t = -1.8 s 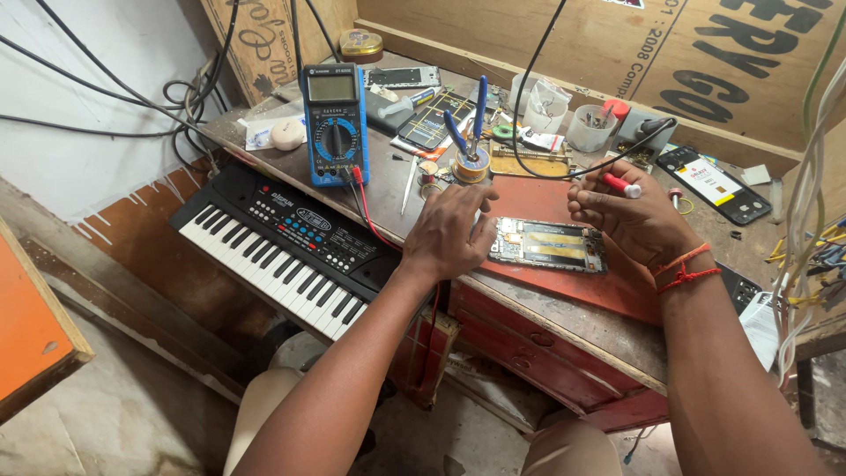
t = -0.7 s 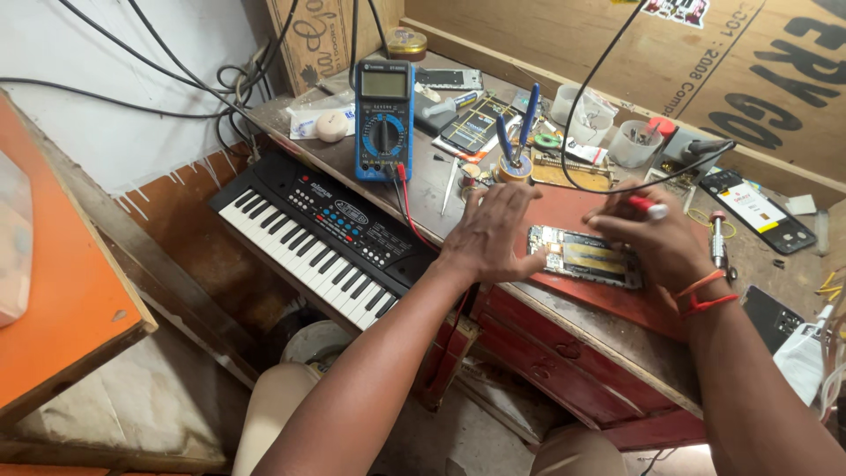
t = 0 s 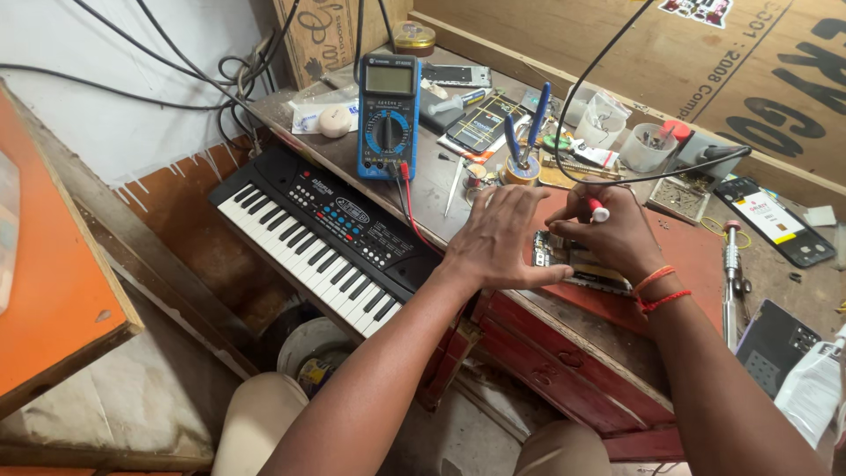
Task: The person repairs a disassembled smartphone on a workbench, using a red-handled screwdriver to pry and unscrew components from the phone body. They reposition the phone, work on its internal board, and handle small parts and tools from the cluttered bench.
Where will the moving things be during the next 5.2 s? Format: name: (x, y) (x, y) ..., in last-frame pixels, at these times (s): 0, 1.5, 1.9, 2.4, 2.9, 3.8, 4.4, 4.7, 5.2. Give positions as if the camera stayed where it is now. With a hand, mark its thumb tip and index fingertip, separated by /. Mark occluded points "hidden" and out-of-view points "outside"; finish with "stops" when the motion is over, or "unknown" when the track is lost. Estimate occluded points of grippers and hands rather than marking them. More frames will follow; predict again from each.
red-handled screwdriver: (596, 209) (591, 212) (581, 217) (584, 218) (583, 216) (590, 213) (624, 189) (600, 200) (595, 202)
left hand: (565, 278)/(543, 189) (567, 275)/(547, 186) (567, 273)/(548, 189) (568, 273)/(549, 189) (566, 273)/(545, 188) (568, 273)/(548, 189) (568, 272)/(549, 199) (566, 274)/(544, 223) (567, 274)/(545, 226)
right hand: (556, 223)/(572, 220) (561, 220)/(566, 212) (549, 226)/(564, 218) (549, 226)/(566, 217) (556, 224)/(564, 215) (555, 219)/(568, 207) (609, 164)/(605, 193) (578, 182)/(582, 203) (575, 184)/(580, 208)

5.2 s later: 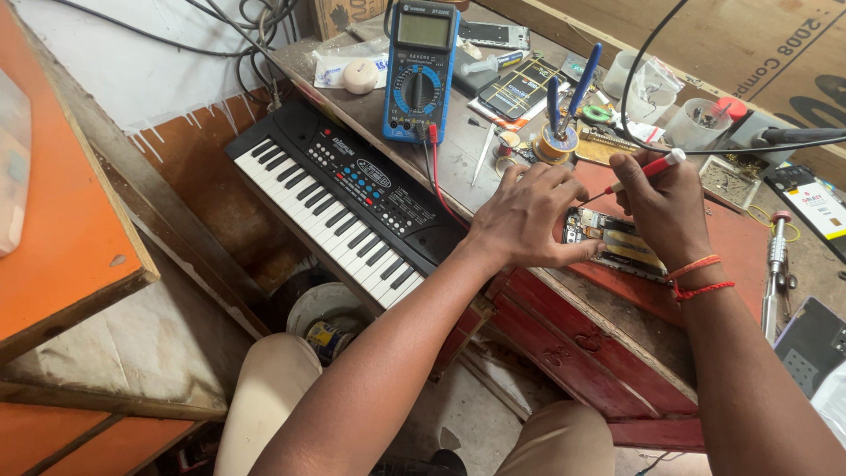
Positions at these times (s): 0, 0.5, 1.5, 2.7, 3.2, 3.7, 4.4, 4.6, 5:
red-handled screwdriver: (634, 177) (636, 177) (633, 179) (629, 172) (626, 164) (621, 171) stops
left hand: (597, 253)/(577, 200) (596, 253)/(575, 204) (595, 254)/(579, 204) (596, 258)/(600, 200) (594, 253)/(600, 197) (593, 256)/(595, 203) (594, 258)/(599, 163) stops
right hand: (615, 156)/(617, 183) (616, 159)/(617, 182) (611, 162)/(615, 188) (644, 148)/(672, 153) (626, 165)/(661, 143) (629, 160)/(664, 147) (626, 163)/(664, 156) (626, 157)/(668, 151) (622, 157)/(665, 151)

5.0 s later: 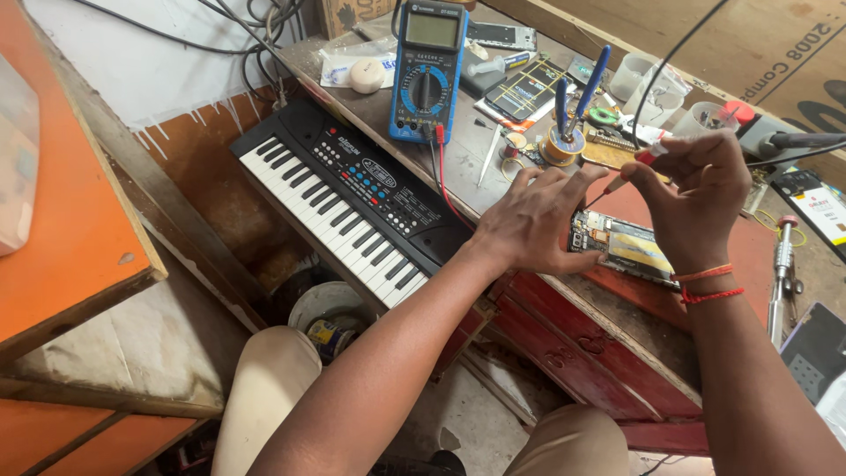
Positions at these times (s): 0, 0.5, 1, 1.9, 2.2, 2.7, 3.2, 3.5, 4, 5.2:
right hand: (629, 159)/(673, 153) (630, 161)/(675, 152) (628, 164)/(677, 156) (625, 168)/(661, 152) (627, 170)/(660, 151) (620, 168)/(659, 152) (624, 166)/(663, 150) (624, 167)/(666, 154) (628, 167)/(653, 146) (621, 169)/(653, 150)

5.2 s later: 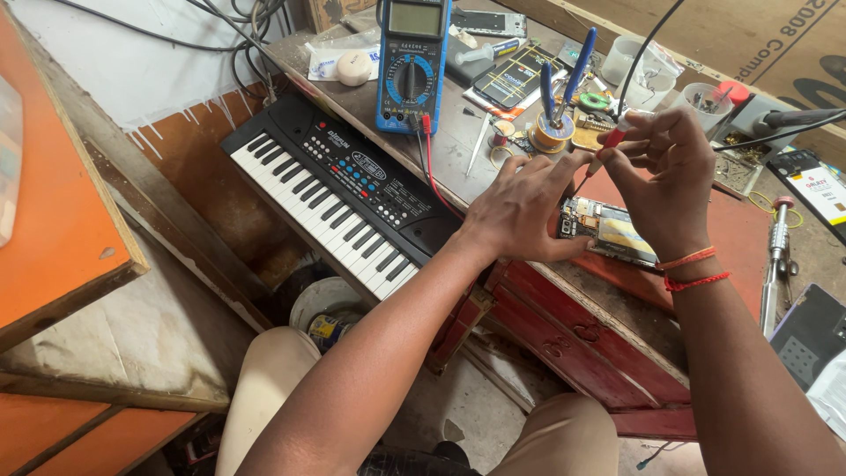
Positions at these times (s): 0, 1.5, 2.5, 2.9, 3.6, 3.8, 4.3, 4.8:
red-handled screwdriver: (601, 155) (605, 154) (659, 154) (631, 222) (739, 193) (733, 184) (725, 184) (722, 182)
right hand: (607, 153)/(638, 132) (608, 152)/(647, 132) (664, 146)/(681, 102) (633, 228)/(622, 219) (726, 207)/(745, 207) (720, 199)/(736, 196) (706, 192)/(721, 192) (710, 188)/(722, 192)

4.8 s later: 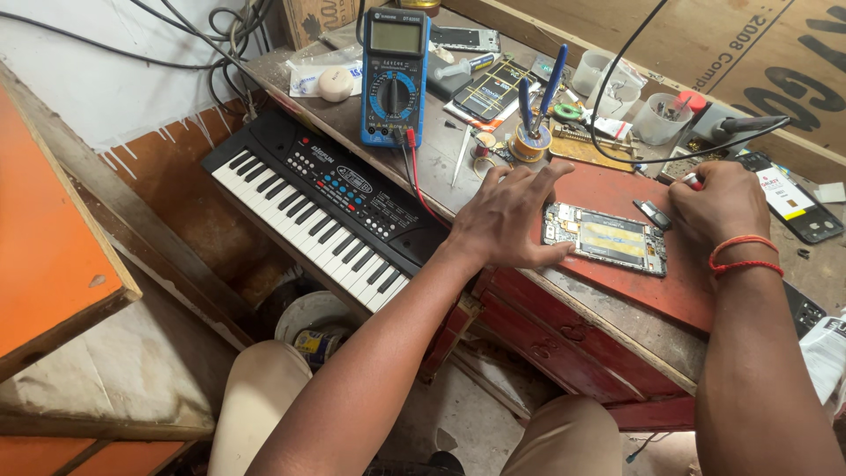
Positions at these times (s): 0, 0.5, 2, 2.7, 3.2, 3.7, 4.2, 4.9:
red-handled screwdriver: (690, 182) (602, 203) (581, 211) stops
disassembled smartphone body: (605, 239) (603, 241) (590, 248) (592, 245) stops
right hand: (680, 188)/(690, 192) (580, 215)/(577, 212) (570, 227)/(560, 212) (572, 226)/(562, 211) (570, 223)/(562, 214) (575, 216)/(569, 210) (572, 225)/(564, 218) (578, 227)/(571, 213)

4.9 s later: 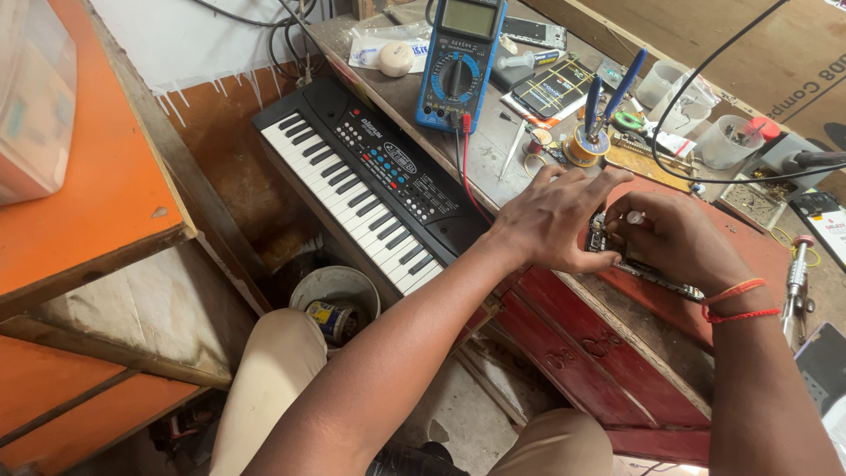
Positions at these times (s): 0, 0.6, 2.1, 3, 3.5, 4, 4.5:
red-handled screwdriver: (633, 219) (629, 222) (656, 195) (644, 186) (643, 188) (644, 189) (639, 194)
right hand: (621, 239)/(616, 224) (618, 243)/(613, 227) (662, 181)/(703, 166) (652, 177)/(682, 153) (647, 177)/(685, 155) (645, 175)/(685, 161) (653, 189)/(684, 170)

